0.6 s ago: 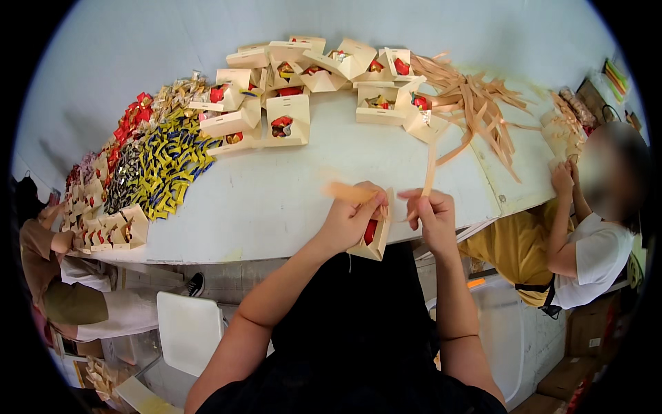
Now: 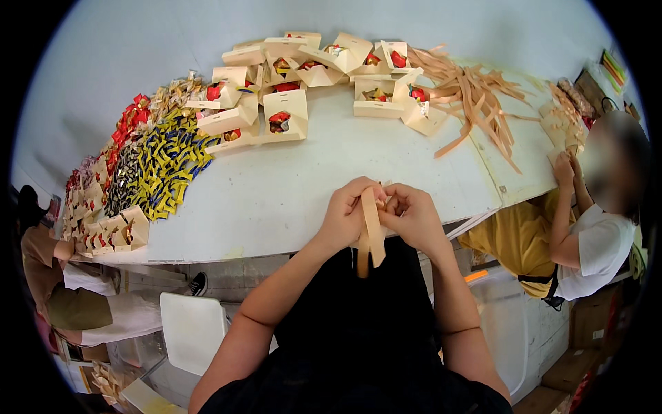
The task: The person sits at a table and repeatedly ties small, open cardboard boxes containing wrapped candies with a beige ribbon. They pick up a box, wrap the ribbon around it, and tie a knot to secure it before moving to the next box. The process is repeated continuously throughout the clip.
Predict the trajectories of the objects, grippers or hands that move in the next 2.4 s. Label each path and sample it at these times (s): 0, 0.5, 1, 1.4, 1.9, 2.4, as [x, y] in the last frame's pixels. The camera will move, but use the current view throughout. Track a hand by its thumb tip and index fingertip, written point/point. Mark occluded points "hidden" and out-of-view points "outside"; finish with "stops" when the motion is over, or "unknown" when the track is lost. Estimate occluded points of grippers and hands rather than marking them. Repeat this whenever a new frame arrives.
small beige cardboard candy box: [372, 226] [374, 221] [367, 217] [358, 216] [356, 205] [351, 202]
beige ribbon: [374, 210] [364, 199] [366, 203] [352, 193] stops
left hand: [372, 194]/[381, 199] [345, 192]/[371, 180] [313, 194]/[333, 198] [314, 182]/[332, 200] [308, 176]/[314, 191] [272, 188]/[254, 173]
right hand: [375, 211]/[379, 204] [374, 199]/[369, 201] [419, 186]/[410, 191] [370, 186]/[360, 201] [392, 166]/[387, 173] [391, 196]/[414, 175]

